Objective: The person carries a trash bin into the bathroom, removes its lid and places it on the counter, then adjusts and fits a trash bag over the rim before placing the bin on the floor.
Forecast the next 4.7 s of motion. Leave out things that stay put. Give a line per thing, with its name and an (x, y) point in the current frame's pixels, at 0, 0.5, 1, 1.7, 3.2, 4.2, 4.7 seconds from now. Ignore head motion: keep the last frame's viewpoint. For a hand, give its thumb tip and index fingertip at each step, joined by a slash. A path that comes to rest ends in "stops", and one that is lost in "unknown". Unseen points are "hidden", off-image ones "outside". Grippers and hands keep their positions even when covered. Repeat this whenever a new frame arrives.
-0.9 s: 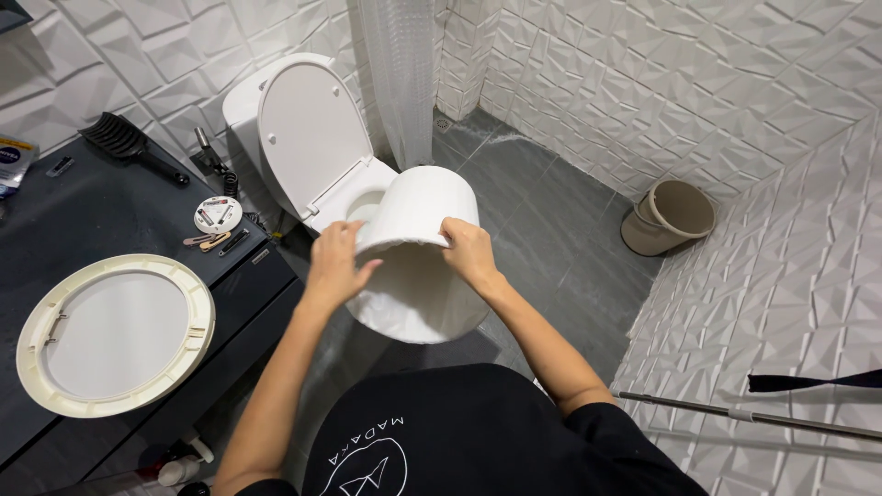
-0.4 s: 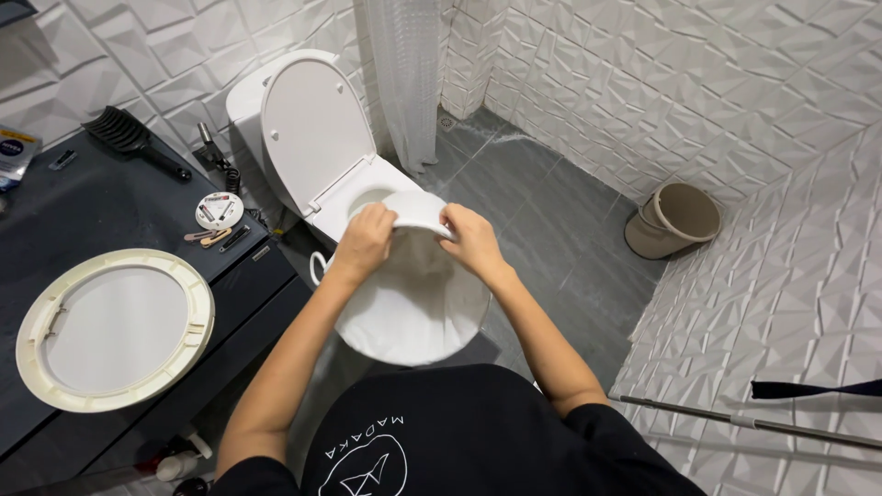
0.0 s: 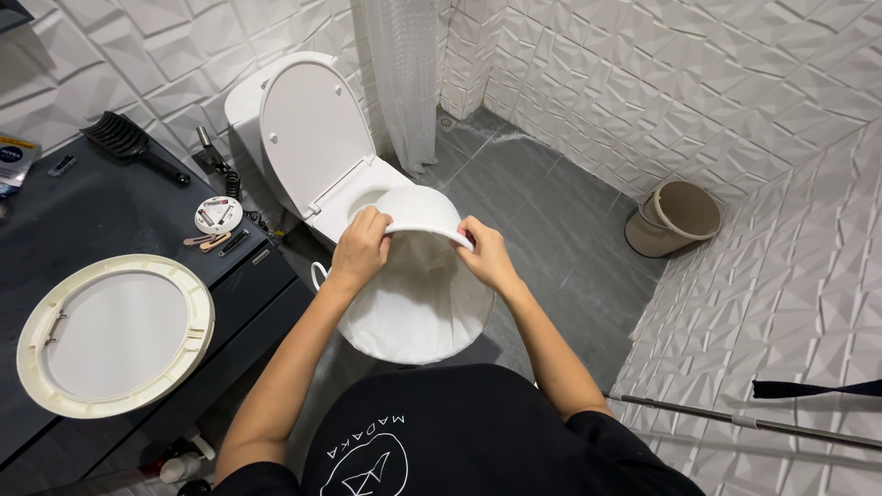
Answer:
white trash bin lined with a white bag: (415, 277) (417, 274) (421, 279) (434, 280) (407, 284) (396, 269) (400, 268)
left hand: (388, 237)/(388, 224) (384, 231)/(380, 213) (399, 226)/(396, 214) (409, 236)/(407, 225) (360, 257)/(355, 251) (340, 253)/(335, 249) (342, 252)/(336, 249)
right hand: (458, 243)/(462, 239) (444, 226)/(450, 219) (440, 234)/(452, 204) (414, 271)/(411, 225) (449, 253)/(449, 238) (449, 223)/(444, 205) (458, 238)/(460, 217)

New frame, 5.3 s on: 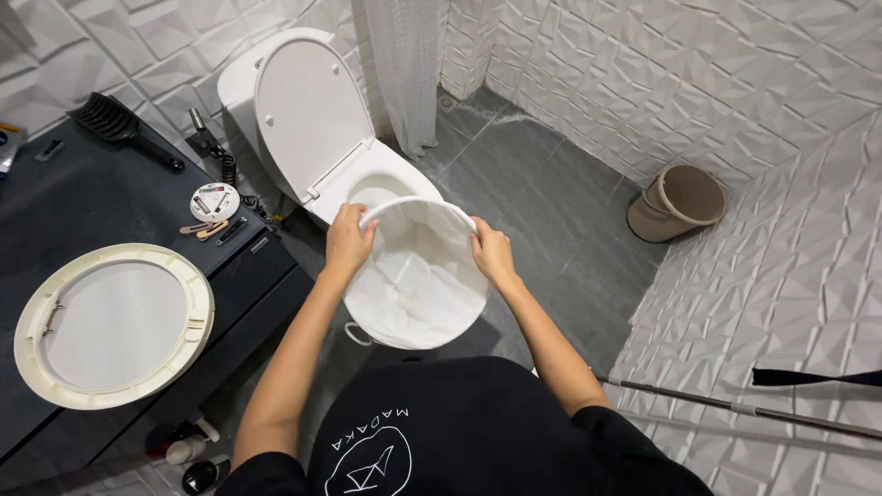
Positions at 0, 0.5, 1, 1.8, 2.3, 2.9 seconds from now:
white trash bin lined with a white bag: (415, 273) (440, 288) (475, 307) (495, 335) (511, 336) (511, 336)
left hand: (375, 223)/(364, 209) (405, 303)/(392, 275) (443, 328)/(450, 302) (476, 339)/(482, 321) (495, 340)/(502, 319) (510, 333)/(521, 306)
right hand: (473, 234)/(471, 219) (493, 280)/(496, 270) (514, 332)/(525, 325) (514, 365)/(526, 364) (514, 359)/(537, 345) (526, 348)/(553, 335)

